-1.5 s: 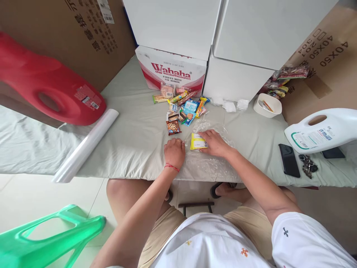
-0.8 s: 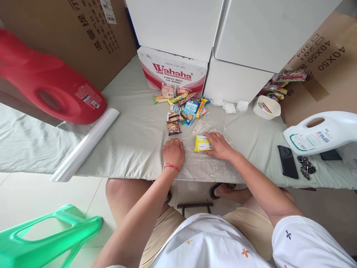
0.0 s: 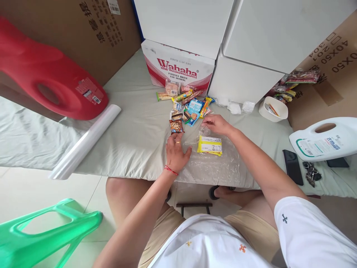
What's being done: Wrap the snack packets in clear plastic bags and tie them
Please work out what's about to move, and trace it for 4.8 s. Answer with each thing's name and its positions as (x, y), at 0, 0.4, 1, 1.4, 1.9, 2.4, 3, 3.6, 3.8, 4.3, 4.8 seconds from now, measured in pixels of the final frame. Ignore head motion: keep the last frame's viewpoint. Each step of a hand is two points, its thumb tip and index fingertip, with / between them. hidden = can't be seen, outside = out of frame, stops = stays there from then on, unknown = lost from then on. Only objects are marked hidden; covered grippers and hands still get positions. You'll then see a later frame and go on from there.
clear plastic bag: (209, 154) (208, 158) (207, 159) (206, 159) (207, 159) (207, 159) (209, 163) stops
left hand: (189, 147)/(183, 133) (184, 141)/(185, 142) (199, 141)/(193, 130) (185, 142)/(190, 139) (180, 144)/(185, 138) (190, 135)/(189, 121) (206, 156)/(209, 146) (208, 154)/(210, 155) (209, 155)/(211, 155) (201, 154)/(209, 154) (199, 153)/(210, 153)
right hand: (201, 125)/(202, 128) (202, 132)/(208, 139) (198, 130)/(207, 140) (211, 146)/(210, 138) (223, 148)/(218, 146) (222, 150)/(214, 145) (223, 153)/(213, 151) (224, 154)/(215, 152) (226, 169)/(222, 162) (221, 176)/(216, 177) (216, 187)/(213, 180)

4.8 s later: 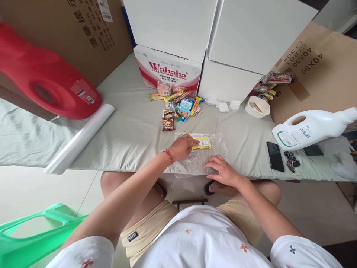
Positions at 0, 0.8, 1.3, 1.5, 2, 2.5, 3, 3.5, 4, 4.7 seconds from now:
clear plastic bag: (201, 155) (201, 145) (198, 143) (196, 142) (195, 141) (203, 144) (204, 141) (204, 141) (204, 141) (197, 138)
left hand: (190, 147)/(200, 147) (188, 148)/(200, 148) (189, 141)/(195, 140) (187, 141)/(186, 131) (176, 138)/(173, 143) (198, 138)/(201, 131) (198, 138)/(198, 130) (197, 138)/(197, 130) (198, 138)/(197, 130) (193, 137)/(193, 129)
right hand: (206, 177)/(203, 170) (206, 151)/(203, 154) (197, 131)/(196, 133) (197, 131)/(195, 133) (197, 131)/(195, 132) (197, 131)/(195, 132) (212, 135)/(212, 133) (214, 138)/(219, 137) (212, 137)/(216, 138) (194, 143)/(195, 136)

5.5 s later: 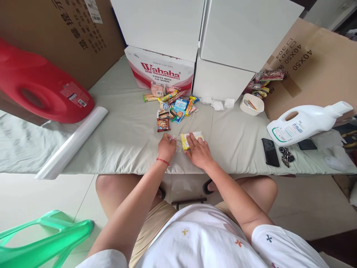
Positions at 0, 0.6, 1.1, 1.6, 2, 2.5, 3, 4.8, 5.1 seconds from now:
yellow snack packet: (191, 141) (192, 139) (195, 137) (194, 139) (195, 139) (194, 140) (193, 141) (204, 164) (237, 133)
clear plastic bag: (189, 141) (192, 139) (195, 136) (194, 138) (195, 139) (194, 140) (193, 141) (204, 164) (237, 133)
left hand: (174, 139)/(173, 138) (187, 141)/(186, 131) (192, 142)/(194, 126) (191, 139)/(194, 133) (198, 143)/(194, 133) (196, 147)/(192, 135) (189, 147)/(186, 133) (206, 166)/(200, 166) (162, 147)/(163, 147)
right hand: (185, 150)/(186, 136) (194, 150)/(193, 131) (197, 144)/(191, 136) (193, 147)/(191, 137) (200, 156)/(198, 143) (194, 142)/(190, 134) (196, 148)/(192, 135) (211, 162)/(209, 157) (243, 131)/(243, 130)

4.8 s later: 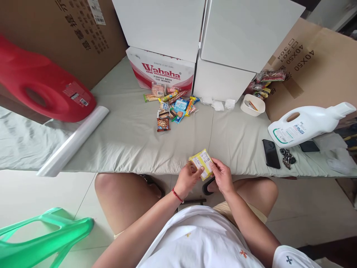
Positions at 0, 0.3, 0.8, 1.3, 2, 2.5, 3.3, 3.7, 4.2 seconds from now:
yellow snack packet: (202, 165) (238, 134) (241, 122) (244, 123) stops
clear plastic bag: (202, 165) (238, 134) (241, 122) (244, 123) stops
clear plastic bag: (218, 105) (218, 105) (218, 105) (217, 104) (186, 126) (188, 125) (189, 125) (188, 129) (187, 134)
left hand: (205, 166)/(199, 167) (161, 147)/(162, 147) (159, 148)/(157, 141) (159, 148)/(157, 141) (188, 136)/(183, 135) (186, 134)/(181, 137) (180, 132)/(174, 134) (182, 135)/(176, 136) (182, 139)/(178, 138)
right hand: (211, 162)/(208, 158) (244, 131)/(244, 131) (243, 116)/(243, 114) (207, 99)/(206, 101) (190, 132)/(189, 134) (197, 129)/(197, 132) (206, 123)/(200, 125) (194, 133)/(196, 124) (193, 136)/(192, 136)

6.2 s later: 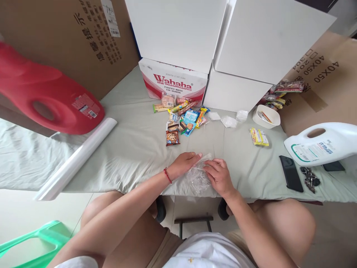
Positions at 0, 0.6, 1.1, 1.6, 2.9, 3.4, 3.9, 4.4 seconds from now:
yellow snack packet: (259, 137) (259, 137) (259, 137) (259, 137) (259, 137) (254, 127) (230, 123) (232, 129)
clear plastic bag: (259, 137) (259, 137) (259, 137) (259, 137) (259, 137) (254, 127) (230, 123) (232, 129)
clear plastic bag: (198, 175) (204, 162) (204, 156) (208, 158) (198, 168) (196, 175) (196, 171) (197, 167)
folded clear plastic bag: (229, 121) (229, 121) (229, 121) (229, 121) (229, 121) (229, 121) (215, 127) (216, 129)
folded clear plastic bag: (242, 115) (242, 115) (242, 115) (242, 115) (242, 115) (242, 115) (211, 114) (211, 117)
left hand: (202, 156)/(194, 164) (196, 150)/(190, 155) (197, 152)/(191, 163) (200, 158)/(192, 162) (197, 156)/(195, 156) (199, 158)/(196, 160) (198, 157)/(196, 158) (192, 152)/(190, 154)
right hand: (207, 170)/(201, 170) (222, 176)/(218, 171) (205, 165)/(200, 164) (221, 169)/(221, 168) (234, 146)/(238, 143) (252, 129)/(263, 130) (228, 128)/(237, 122) (229, 139)/(230, 136)

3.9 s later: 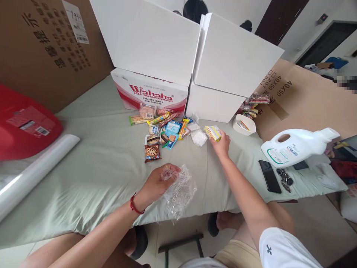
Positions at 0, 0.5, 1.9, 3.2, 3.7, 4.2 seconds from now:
clear plastic bag: (180, 191) (181, 185) (180, 185) (182, 177) (189, 179) (198, 188)
white plastic bowl: (244, 125) (244, 125) (235, 144) stops
bunch of slim snack sticks: (243, 125) (243, 125) (232, 142) (215, 135) stops
left hand: (181, 174)/(179, 174) (174, 169)/(172, 171) (176, 173)/(175, 177) (180, 176)/(174, 175) (167, 161)/(165, 165) (179, 180)/(195, 174)
right hand: (211, 139)/(219, 131) (212, 150)/(213, 147) (232, 150)/(234, 142) (197, 170)/(194, 167) (210, 167)/(213, 170) (207, 169)/(208, 172)

